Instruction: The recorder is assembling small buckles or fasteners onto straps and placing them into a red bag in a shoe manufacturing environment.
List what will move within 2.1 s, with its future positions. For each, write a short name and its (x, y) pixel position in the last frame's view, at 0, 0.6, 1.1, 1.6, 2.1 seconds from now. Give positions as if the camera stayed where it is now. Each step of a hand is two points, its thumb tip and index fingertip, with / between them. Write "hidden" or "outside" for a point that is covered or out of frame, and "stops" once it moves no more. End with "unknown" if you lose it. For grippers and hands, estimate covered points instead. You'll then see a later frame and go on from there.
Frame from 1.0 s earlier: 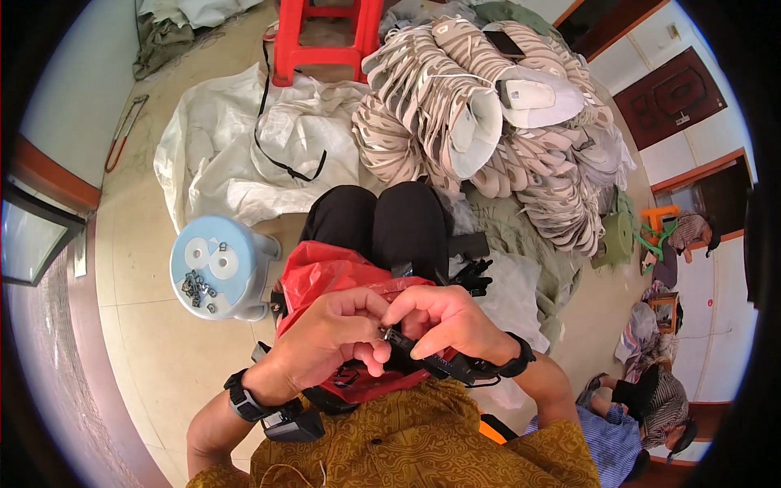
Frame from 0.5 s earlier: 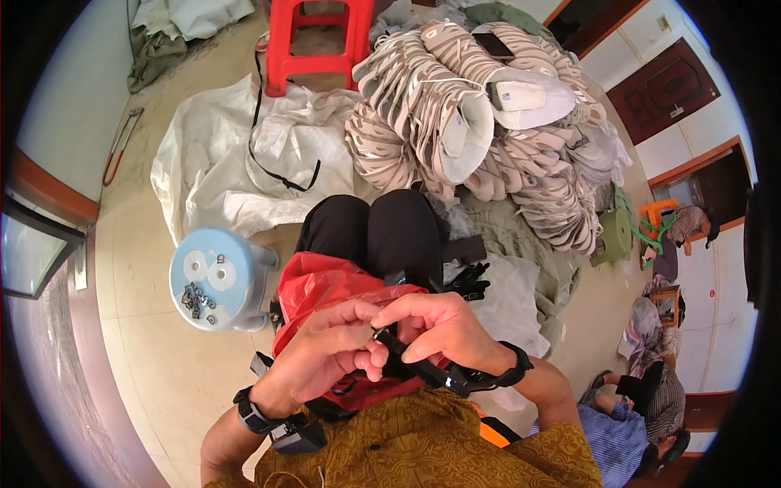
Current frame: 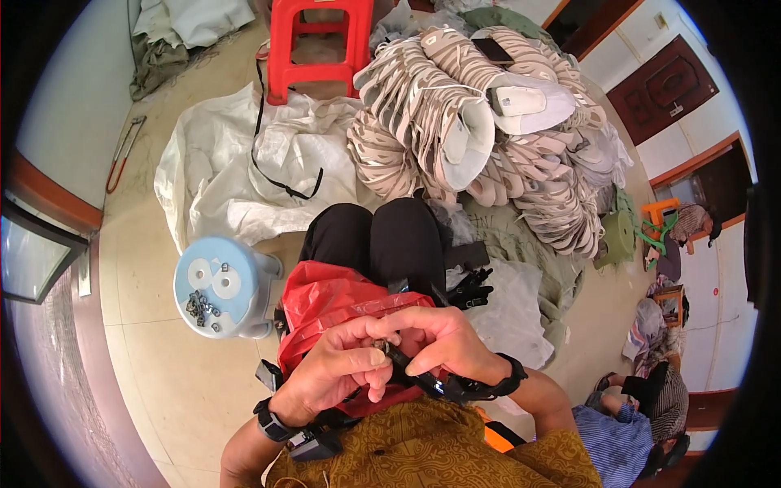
small metal buckle: (384, 348) (382, 349) (382, 349) (381, 347) (374, 361)
left hand: (378, 352)/(390, 337) (382, 358)/(388, 337) (375, 356)/(391, 331) (370, 355)/(390, 331) (379, 373)/(390, 347)
right hand: (412, 365)/(376, 323) (419, 376)/(386, 341) (417, 361)/(387, 319) (412, 358)/(397, 322) (414, 373)/(387, 328)

